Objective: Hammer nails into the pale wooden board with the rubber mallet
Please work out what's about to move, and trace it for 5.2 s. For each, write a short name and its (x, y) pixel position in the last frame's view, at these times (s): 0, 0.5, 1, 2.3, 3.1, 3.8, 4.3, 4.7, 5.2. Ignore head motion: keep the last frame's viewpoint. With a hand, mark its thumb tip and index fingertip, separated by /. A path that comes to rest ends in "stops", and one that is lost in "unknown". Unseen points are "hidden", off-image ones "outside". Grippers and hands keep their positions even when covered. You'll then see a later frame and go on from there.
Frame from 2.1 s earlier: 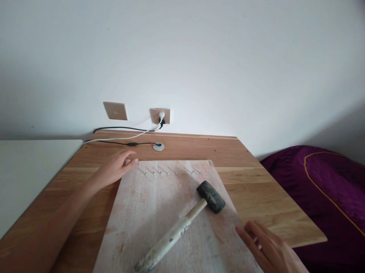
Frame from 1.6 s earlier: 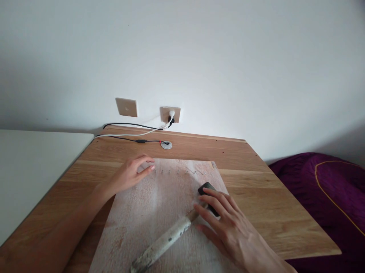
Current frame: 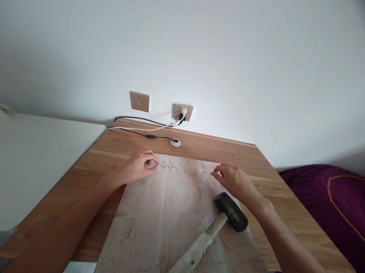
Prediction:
small steel nail: (164, 167) (164, 167) (164, 167) (164, 168) (174, 203) (174, 203) (174, 203) (174, 203) hidden
small steel nail: (171, 168) (171, 168) (171, 168) (171, 168) (171, 168) (169, 168) (167, 167) (169, 168) (174, 194)
small steel nail: (203, 173) (203, 173) (203, 173) (204, 173) (203, 173) (204, 172) (189, 204) (188, 209) (188, 209)
small steel nail: (211, 174) (212, 174) (212, 174) (194, 200) stops
left hand: (156, 166)/(157, 166) (156, 166)/(158, 167) (157, 165)/(157, 167) (163, 169)/(161, 170) (168, 168)/(170, 167) (165, 166)/(164, 169) (165, 167)/(165, 169) (167, 167)/(164, 170) (176, 195)/(165, 197)
right hand: (213, 171)/(214, 176) (213, 172)/(214, 175) (215, 172)/(212, 173) (203, 172)/(206, 176) (207, 172)/(203, 174) (209, 172)/(203, 173) (189, 201)/(192, 207) (195, 169)/(201, 173) (195, 168)/(201, 176)

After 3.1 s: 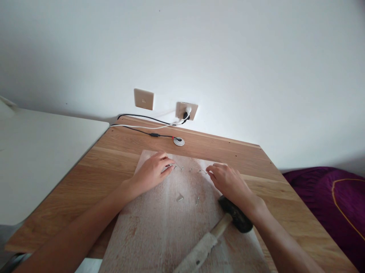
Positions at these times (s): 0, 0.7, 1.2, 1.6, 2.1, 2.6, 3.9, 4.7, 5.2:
small steel nail: (174, 167) (172, 166) (171, 166) (173, 167) (179, 193) (176, 199) stops
small steel nail: (190, 171) (190, 171) (190, 171) (190, 171) (190, 171) (190, 171) (189, 170) (189, 169) (190, 199)
small steel nail: (199, 171) (199, 171) (199, 171) (199, 171) (198, 170) (199, 170) (197, 199) stops
small steel nail: (207, 172) (209, 172) (194, 204) (192, 208) stops
left hand: (172, 166)/(175, 166) (169, 165)/(169, 167) (169, 166)/(169, 168) (172, 165)/(169, 169) (181, 194)/(169, 196) (174, 167)/(177, 168) (177, 166)/(175, 169) (178, 168)/(175, 167) (176, 167)/(178, 170)
right hand: (212, 171)/(207, 174) (213, 171)/(208, 173) (194, 201)/(196, 206) (200, 169)/(205, 173) (199, 168)/(205, 176) (201, 169)/(202, 174) (192, 167)/(197, 174) (196, 168)/(193, 172) (195, 195)/(190, 198)

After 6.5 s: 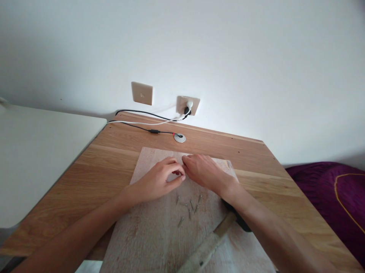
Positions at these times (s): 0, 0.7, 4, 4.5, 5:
pale wooden board: (182, 211) (182, 211) (127, 203) (144, 204) (178, 213)
left hand: (183, 177)/(183, 179) (168, 155)/(170, 155) unknown
right hand: (185, 165)/(187, 169) (190, 196)/(191, 186) (187, 211)/(187, 220) (206, 208)/(210, 218) (243, 219)/(248, 231)

